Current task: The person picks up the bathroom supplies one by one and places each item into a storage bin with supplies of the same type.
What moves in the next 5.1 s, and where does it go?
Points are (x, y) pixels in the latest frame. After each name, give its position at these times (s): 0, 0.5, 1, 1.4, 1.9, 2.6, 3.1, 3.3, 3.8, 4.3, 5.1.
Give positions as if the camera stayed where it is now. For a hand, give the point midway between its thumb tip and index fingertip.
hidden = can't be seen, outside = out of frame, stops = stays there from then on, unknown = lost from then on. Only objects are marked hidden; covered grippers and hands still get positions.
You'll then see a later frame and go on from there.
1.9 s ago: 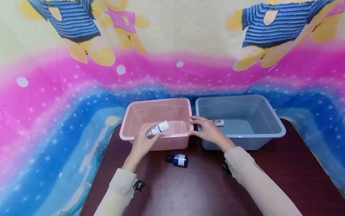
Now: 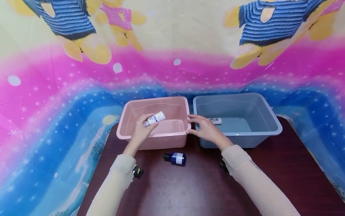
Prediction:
small white bottle: (155, 119) (155, 117) (157, 117) (156, 116) (159, 129) stops
left hand: (158, 118) (157, 116) (158, 116) (158, 116) (156, 114) (152, 115) (150, 119) (150, 120) (151, 128) (152, 137) (151, 151)

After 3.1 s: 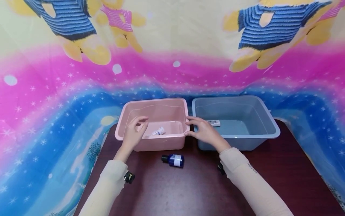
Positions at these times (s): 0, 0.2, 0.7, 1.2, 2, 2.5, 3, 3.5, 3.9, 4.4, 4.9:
left hand: (149, 120) (149, 122) (150, 129) (151, 139) (150, 152) (153, 155) (159, 154) (163, 154) (167, 155) (169, 155) (175, 156)

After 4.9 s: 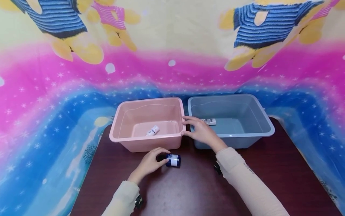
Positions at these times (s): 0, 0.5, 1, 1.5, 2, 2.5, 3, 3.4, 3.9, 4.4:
left hand: (171, 157) (175, 157) (176, 157) (177, 159) (177, 160) (176, 160) (174, 160) stops

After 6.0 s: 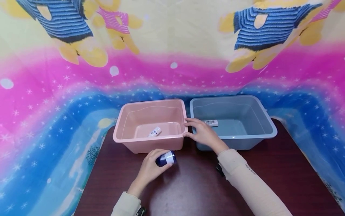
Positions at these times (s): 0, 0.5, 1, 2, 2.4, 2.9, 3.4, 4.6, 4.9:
dark blue bottle with white label: (165, 159) (166, 157) (165, 157) (159, 153) (157, 151) (157, 149) (155, 148) (152, 141) (150, 138)
left hand: (172, 158) (172, 157) (172, 157) (166, 152) (164, 151) (163, 148) (161, 147) (157, 140) (156, 137)

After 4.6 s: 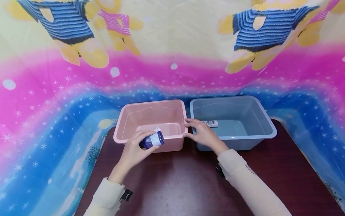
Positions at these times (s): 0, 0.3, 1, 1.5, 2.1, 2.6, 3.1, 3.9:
dark blue bottle with white label: (152, 141) (150, 138) (147, 129) (145, 127) (142, 126) (140, 125) (139, 123) (138, 122)
left hand: (158, 140) (156, 137) (152, 129) (149, 127) (147, 124) (145, 124) (145, 122) (143, 121)

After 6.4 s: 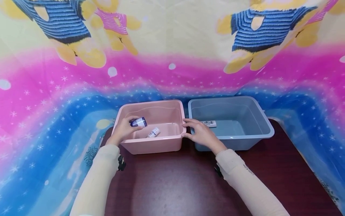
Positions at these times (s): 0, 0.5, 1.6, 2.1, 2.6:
dark blue bottle with white label: (138, 123) (142, 130) stops
left hand: (142, 122) (142, 120) (147, 122) (147, 125) (148, 132)

